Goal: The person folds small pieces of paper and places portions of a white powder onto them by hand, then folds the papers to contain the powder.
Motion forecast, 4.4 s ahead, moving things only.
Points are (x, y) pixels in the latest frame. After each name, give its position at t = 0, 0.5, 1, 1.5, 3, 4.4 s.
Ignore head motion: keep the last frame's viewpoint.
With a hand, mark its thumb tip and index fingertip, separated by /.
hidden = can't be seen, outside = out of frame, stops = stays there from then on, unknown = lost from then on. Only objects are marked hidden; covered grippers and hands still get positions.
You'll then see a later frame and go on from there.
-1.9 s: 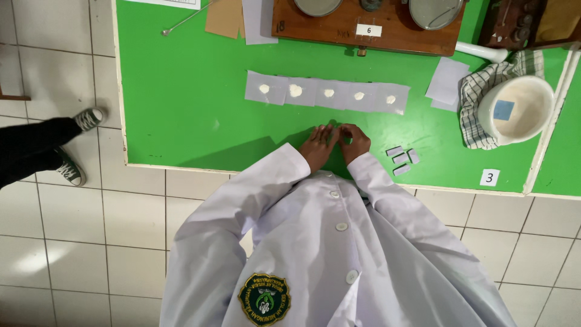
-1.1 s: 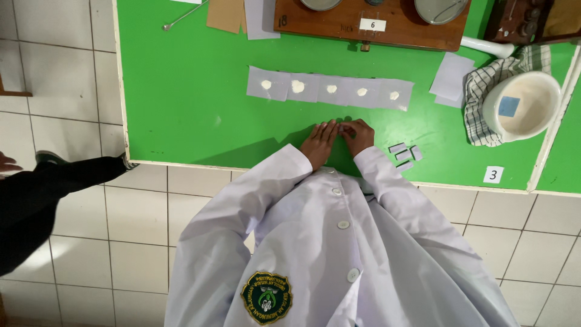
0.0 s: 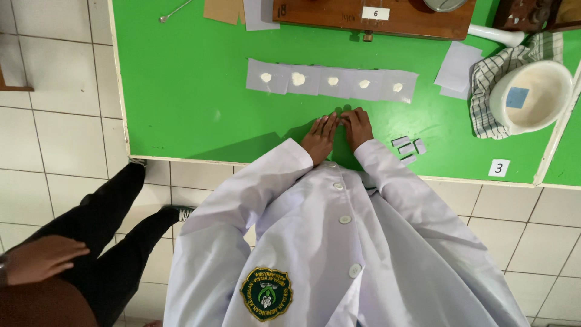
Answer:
small folded paper packet: (340, 119) (338, 121) (335, 133) (349, 160) (337, 139) (353, 137)
left hand: (331, 134)/(337, 119) (330, 136)/(336, 124) (338, 140)/(339, 124) (357, 169)/(361, 156) (337, 135)/(338, 127) (349, 140)/(351, 126)
right hand: (341, 117)/(343, 115) (337, 120)/(341, 120) (336, 139)/(338, 133) (345, 155)/(346, 148) (343, 144)/(345, 129) (353, 141)/(357, 131)

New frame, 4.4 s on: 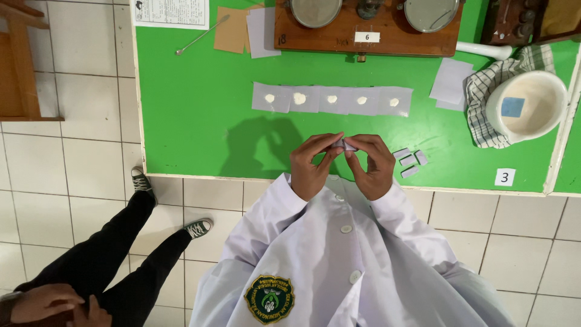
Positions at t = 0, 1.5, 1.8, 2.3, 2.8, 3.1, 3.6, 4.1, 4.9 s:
left hand: (341, 146)/(341, 133) (337, 150)/(344, 139) (338, 150)/(346, 141) (338, 149)/(346, 143) (338, 149)/(345, 144) (340, 150)/(342, 141) (337, 151)/(341, 146) (344, 150)/(343, 143) (346, 151)/(346, 141)

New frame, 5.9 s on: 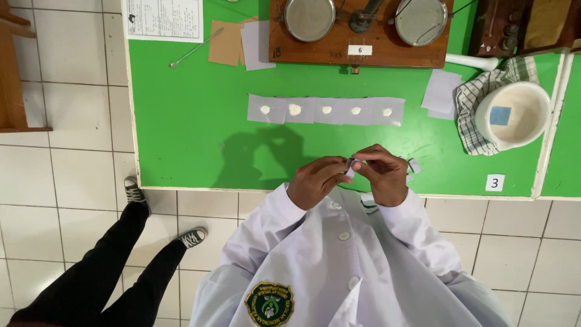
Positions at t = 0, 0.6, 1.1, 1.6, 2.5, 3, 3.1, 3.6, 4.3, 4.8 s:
small folded paper packet: (350, 168) (352, 165) (350, 157) (351, 156) (344, 161) (339, 165) (337, 164) (337, 165) (345, 165) (374, 170)
left hand: (350, 175)/(350, 167) (350, 169)/(345, 167) (350, 160)/(347, 149) (348, 160)/(349, 156) (340, 159)/(338, 155) (336, 167)/(331, 165) (337, 166)/(330, 164) (336, 166)/(332, 164) (342, 166)/(342, 166) (345, 174)/(340, 160)
right hand: (352, 166)/(357, 155) (355, 159)/(356, 154) (357, 155)/(358, 151) (351, 155)/(353, 154) (349, 161)/(353, 157) (346, 163)/(347, 162) (344, 163)/(344, 163) (344, 165)/(345, 163) (348, 163)/(347, 162) (378, 166)/(380, 164)

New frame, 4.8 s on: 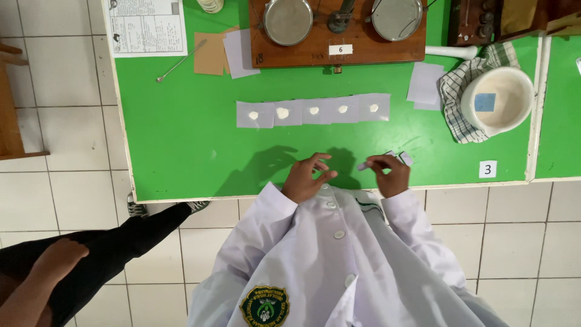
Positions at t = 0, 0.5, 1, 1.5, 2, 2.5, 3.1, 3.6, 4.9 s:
small folded paper packet: (363, 166) (408, 172) hidden hidden hidden (405, 172) stops
paper sheet with white powder: (374, 107) (374, 107) (373, 109) (385, 119) (351, 148) (330, 159) (323, 159) stops
left hand: (334, 172)/(329, 159) (305, 168)/(302, 163) (300, 170)/(298, 166) (299, 170)/(297, 167) (300, 171)/(299, 168) (312, 158)/(313, 152) (311, 168)/(309, 154) stops
right hand: (367, 162)/(369, 160) (411, 165)/(413, 160) (389, 115)/(383, 102) (399, 123)/(399, 110) (362, 149)/(363, 138) (344, 161)/(343, 149) (344, 162)/(348, 149) (339, 151)/(340, 143) (340, 162)/(348, 153)

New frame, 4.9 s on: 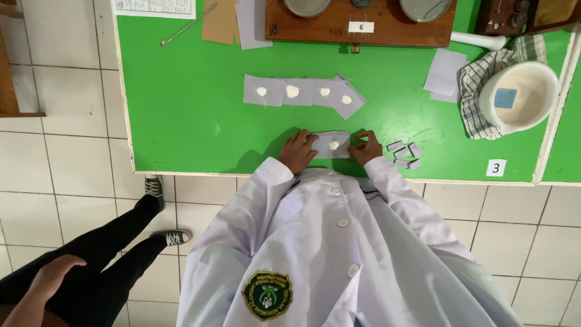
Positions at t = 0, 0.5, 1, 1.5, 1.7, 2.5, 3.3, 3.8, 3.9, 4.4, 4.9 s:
left hand: (316, 152)/(316, 139) (316, 152)/(317, 139) (316, 152)/(317, 139) (315, 153)/(316, 139) (315, 153)/(316, 139) (316, 157)/(316, 140) (321, 160)/(316, 142) (323, 162)/(323, 140) (323, 162)/(324, 139) (326, 148)/(324, 141) (324, 142)/(321, 140)
right hand: (348, 148)/(357, 140) (347, 148)/(352, 143) (346, 147)/(352, 144) (368, 149)/(375, 138) (366, 148)/(369, 142) (346, 155)/(347, 156) (343, 160)/(348, 153) (346, 155)/(348, 154) (346, 155)/(348, 154) (347, 149)/(349, 139) (339, 146)/(344, 128)

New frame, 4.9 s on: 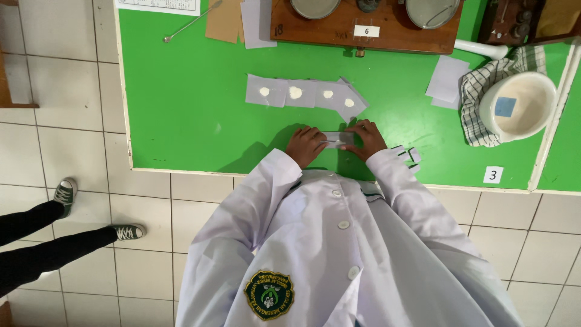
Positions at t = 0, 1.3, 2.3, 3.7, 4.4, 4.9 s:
right hand: (340, 148)/(346, 130) (345, 139)/(348, 133) (350, 138)/(350, 135) (342, 136)/(341, 136) (343, 140)/(342, 142) (340, 148)/(335, 141)

